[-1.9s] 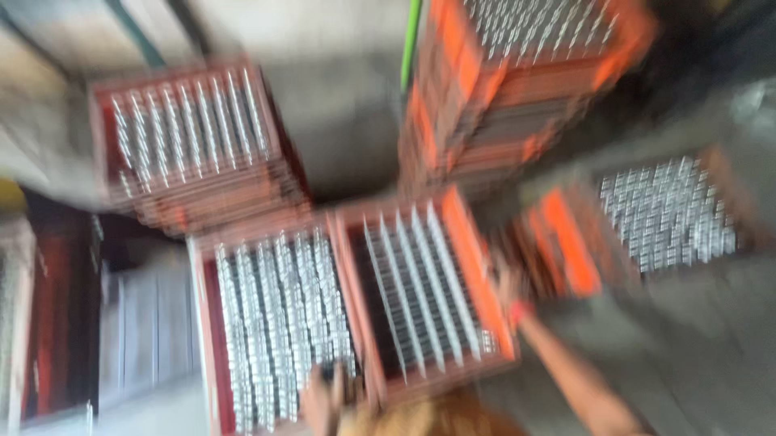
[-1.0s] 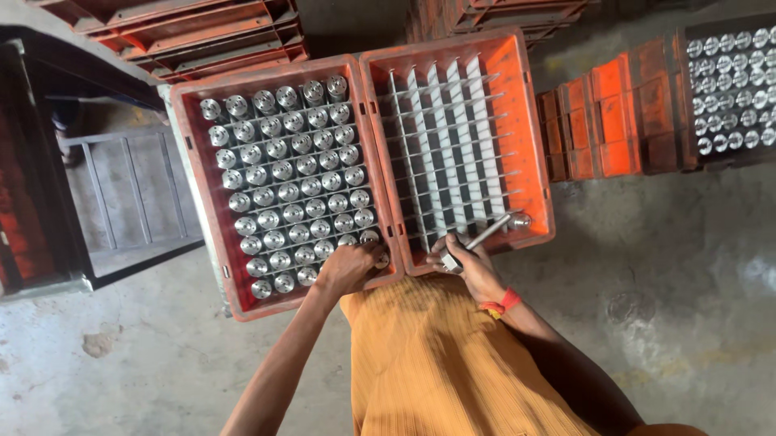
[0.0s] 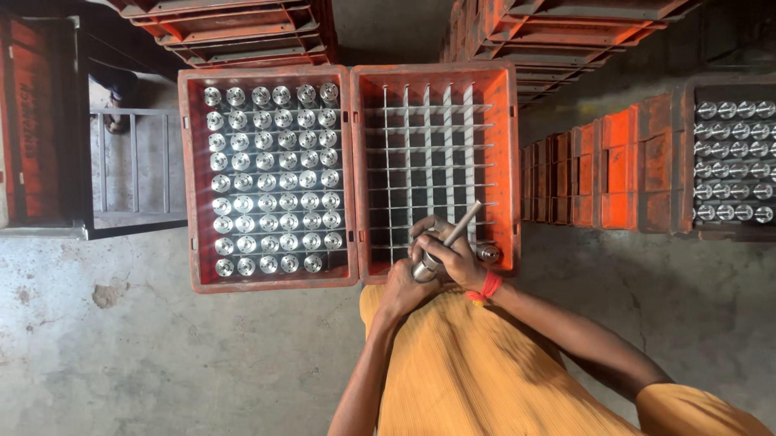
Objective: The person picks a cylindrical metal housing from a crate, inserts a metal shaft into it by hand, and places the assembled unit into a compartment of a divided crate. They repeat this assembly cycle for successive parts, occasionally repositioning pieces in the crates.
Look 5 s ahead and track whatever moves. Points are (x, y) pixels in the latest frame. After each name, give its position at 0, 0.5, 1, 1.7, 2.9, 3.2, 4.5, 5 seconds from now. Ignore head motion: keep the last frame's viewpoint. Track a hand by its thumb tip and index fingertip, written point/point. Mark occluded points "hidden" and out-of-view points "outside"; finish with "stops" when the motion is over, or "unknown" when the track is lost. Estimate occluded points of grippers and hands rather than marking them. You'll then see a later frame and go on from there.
metal shaft tool with pinned round head: (451, 237) (444, 232) (462, 237) (471, 252) (498, 232) (479, 240) (466, 234) (487, 222)
cylindrical metal housing: (424, 270) (411, 270) (387, 263) stops
cylindrical metal housing: (333, 240) (333, 240) (333, 240) (315, 249) (388, 242) (381, 237) (382, 224) (382, 224)
cylindrical metal housing: (332, 219) (332, 219) (332, 219) (332, 219) (332, 219) (332, 219) (422, 272) (406, 255)
left hand: (438, 283)/(431, 273) (432, 284)/(422, 269) (379, 281)/(386, 262) (325, 261)/(312, 238) (382, 264)/(377, 229) (380, 270)/(388, 240) (431, 283)/(424, 270) (418, 264)/(401, 240)
right hand: (421, 238)/(413, 235) (428, 221)/(418, 223) (450, 221)/(443, 224) (456, 236)/(450, 239) (485, 213)/(477, 215) (468, 222)/(461, 225) (450, 216)/(440, 223) (473, 204)/(464, 208)

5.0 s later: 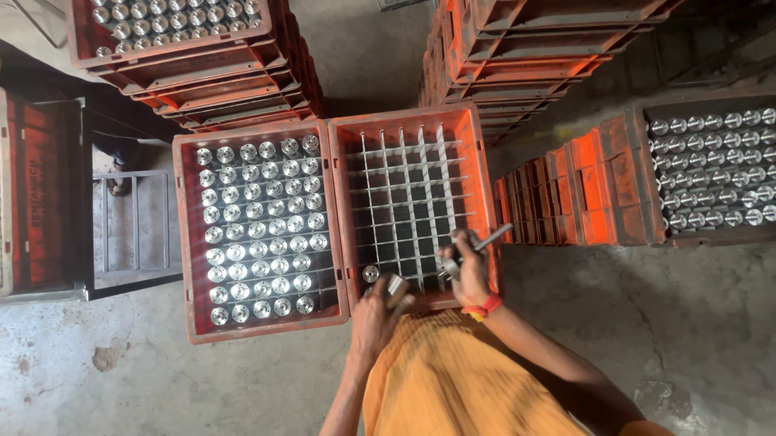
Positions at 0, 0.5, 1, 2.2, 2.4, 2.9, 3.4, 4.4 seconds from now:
metal shaft tool with pinned round head: (474, 249) (479, 269) (457, 276) (495, 253) (507, 253) (480, 281) (461, 286) (474, 276)
cylindrical metal housing: (395, 288) (373, 276) stops
cylindrical metal housing: (319, 242) (319, 242) (322, 243) (406, 286) (361, 238) stops
cylindrical metal housing: (316, 222) (316, 222) (316, 222) (316, 222) (316, 222) (316, 222) (315, 228) (433, 312)
left hand: (411, 296)/(393, 275) (369, 283)/(369, 268) (339, 250)/(324, 236) (420, 297)/(400, 274) (372, 259)/(366, 233) (325, 234)/(318, 217) (330, 238)/(313, 221) (453, 327)/(440, 304)
right hand: (459, 233)/(450, 237) (469, 253)/(463, 253) (446, 262)/(444, 262) (477, 238)/(470, 241) (494, 236)/(486, 238) (468, 265)/(462, 265) (448, 271)/(444, 271) (457, 262)/(448, 268)

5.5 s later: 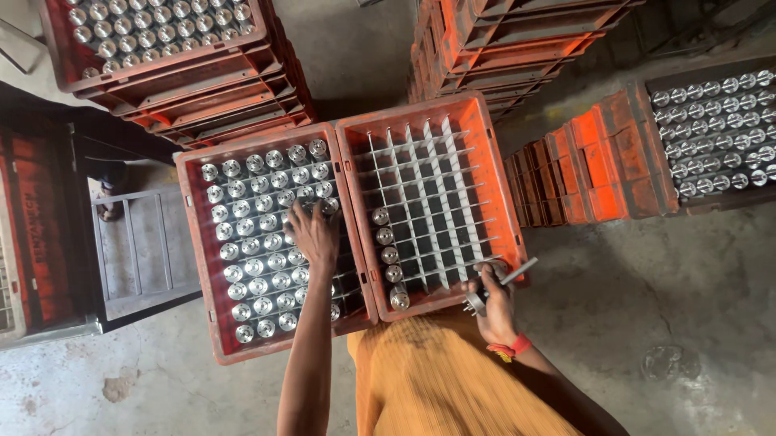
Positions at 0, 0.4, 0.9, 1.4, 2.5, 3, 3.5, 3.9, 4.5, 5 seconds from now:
metal shaft tool with pinned round head: (500, 285) (490, 287) (478, 274) (515, 254) (510, 308) (492, 292) (488, 274) (503, 299) (574, 248) (530, 274)
cylindrical metal housing: (329, 206) (328, 258) (439, 308) (431, 279) (376, 198) stops
cylindrical metal housing: (324, 189) (324, 189) (324, 189) (324, 189) (328, 191) (339, 263) (447, 316) (470, 326) (395, 229) (371, 181)
left hand: (340, 213)/(319, 201) (351, 270)/(338, 251) (465, 314)/(443, 305) (435, 292)/(424, 263) (345, 196)/(322, 176) (364, 259)/(356, 258) (467, 324)/(449, 311) (493, 337)/(485, 316) (411, 236)/(388, 221) (356, 192)/(359, 180)
right hand: (487, 268)/(483, 267) (474, 271)/(465, 272) (456, 257)/(446, 266) (502, 237)/(494, 240) (497, 291)/(487, 290) (474, 279)/(466, 281) (460, 267)/(452, 275) (507, 335)/(448, 269) (528, 270)/(531, 234) (497, 291)/(500, 261)

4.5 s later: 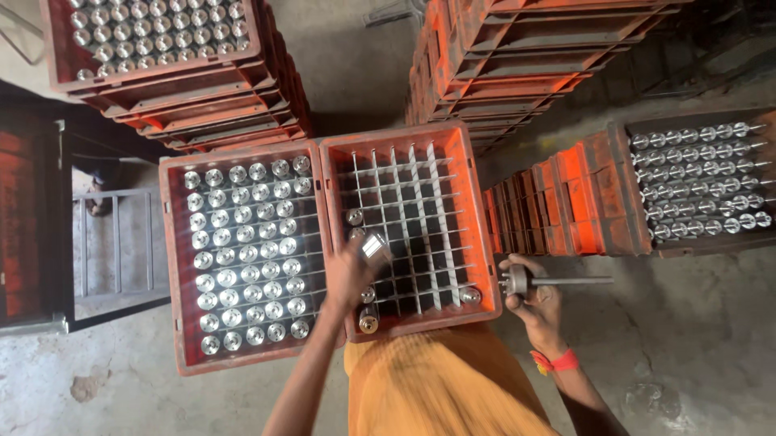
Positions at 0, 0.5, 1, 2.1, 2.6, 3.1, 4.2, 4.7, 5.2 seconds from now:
metal shaft tool with pinned round head: (548, 281) (505, 304) (486, 327) (473, 334) (532, 289) (497, 313) (472, 313) (459, 318) (501, 298)
cylindrical metal housing: (373, 248) (352, 198) stops
cylindrical metal housing: (303, 185) (303, 185) (306, 186) (423, 352) (358, 200) (348, 181) stops
cylindrical metal housing: (302, 165) (302, 165) (302, 165) (302, 165) (302, 165) (302, 165) (318, 247) (411, 343) (393, 295)
left hand: (390, 256)/(369, 239) (341, 208)/(345, 196) (319, 192)/(304, 173) (438, 370)/(428, 347) (368, 214)/(349, 188) (343, 191)/(350, 172) (346, 248)/(335, 248) (429, 352)/(417, 329) (407, 302)/(395, 281)
right hand: (502, 300)/(508, 263) (471, 318)/(477, 288) (461, 345)/(455, 325) (452, 371)/(441, 333) (498, 313)/(504, 288) (469, 334)/(473, 310) (447, 337)/(449, 312) (438, 355)/(432, 325) (469, 325)/(473, 301)

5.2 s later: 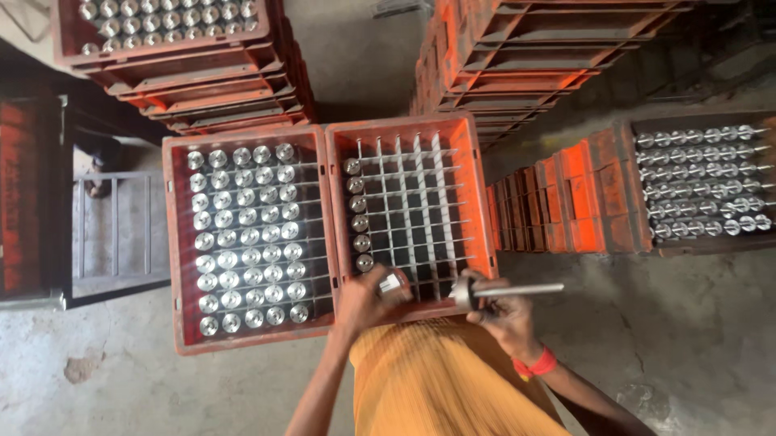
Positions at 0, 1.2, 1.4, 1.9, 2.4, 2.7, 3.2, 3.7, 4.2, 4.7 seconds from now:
metal shaft tool with pinned round head: (501, 291) (480, 306) (482, 308) (472, 298) (440, 303) (423, 302) (439, 299) (454, 304) (452, 305) (484, 275)
cylindrical metal housing: (393, 285) (349, 146) stops
cylindrical metal housing: (298, 314) (298, 314) (298, 314) (298, 314) (298, 314) (305, 310) (281, 308) (401, 332) (417, 329) (384, 298)
left hand: (406, 292)/(394, 271) (332, 146)/(332, 113) (338, 169)/(328, 153) (368, 312)/(377, 292) (308, 319)/(293, 314) (324, 313)/(307, 306) (317, 321)/(315, 295) (419, 343)/(405, 332) (426, 343)/(415, 327) (359, 328)/(375, 297)
right hand: (467, 316)/(472, 293) (451, 328)/(456, 305) (454, 328)/(459, 305) (443, 320)/(447, 298) (416, 329)/(417, 307) (400, 332)/(402, 306) (416, 329)/(417, 302) (432, 340)/(428, 311) (439, 338)/(432, 312) (459, 300)/(463, 280)

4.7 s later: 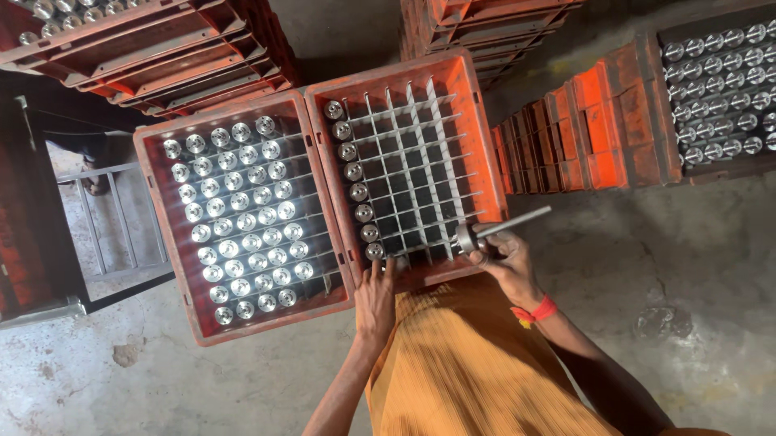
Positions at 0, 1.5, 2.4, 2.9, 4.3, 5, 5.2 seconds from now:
metal shaft tool with pinned round head: (497, 228) (465, 242) (513, 248) (493, 251) (468, 252) (477, 265) (480, 261)
cylindrical metal housing: hidden (351, 248) (460, 272) (446, 283) (420, 259) stops
cylindrical metal housing: (303, 270) (303, 270) (303, 270) (303, 270) (278, 290) (432, 295) (444, 293)
left hand: (376, 294)/(387, 262) (389, 245)/(377, 247) (472, 283)/(457, 269) (454, 296)/(442, 269) (298, 296)/(282, 274) (450, 303)/(436, 285) (458, 302)/(447, 281)
right hand: (473, 256)/(475, 235) (446, 280)/(443, 253) (488, 283)/(487, 256) (484, 280)/(479, 255) (449, 282)/(446, 257) (457, 303)/(450, 277) (469, 297)/(461, 274)

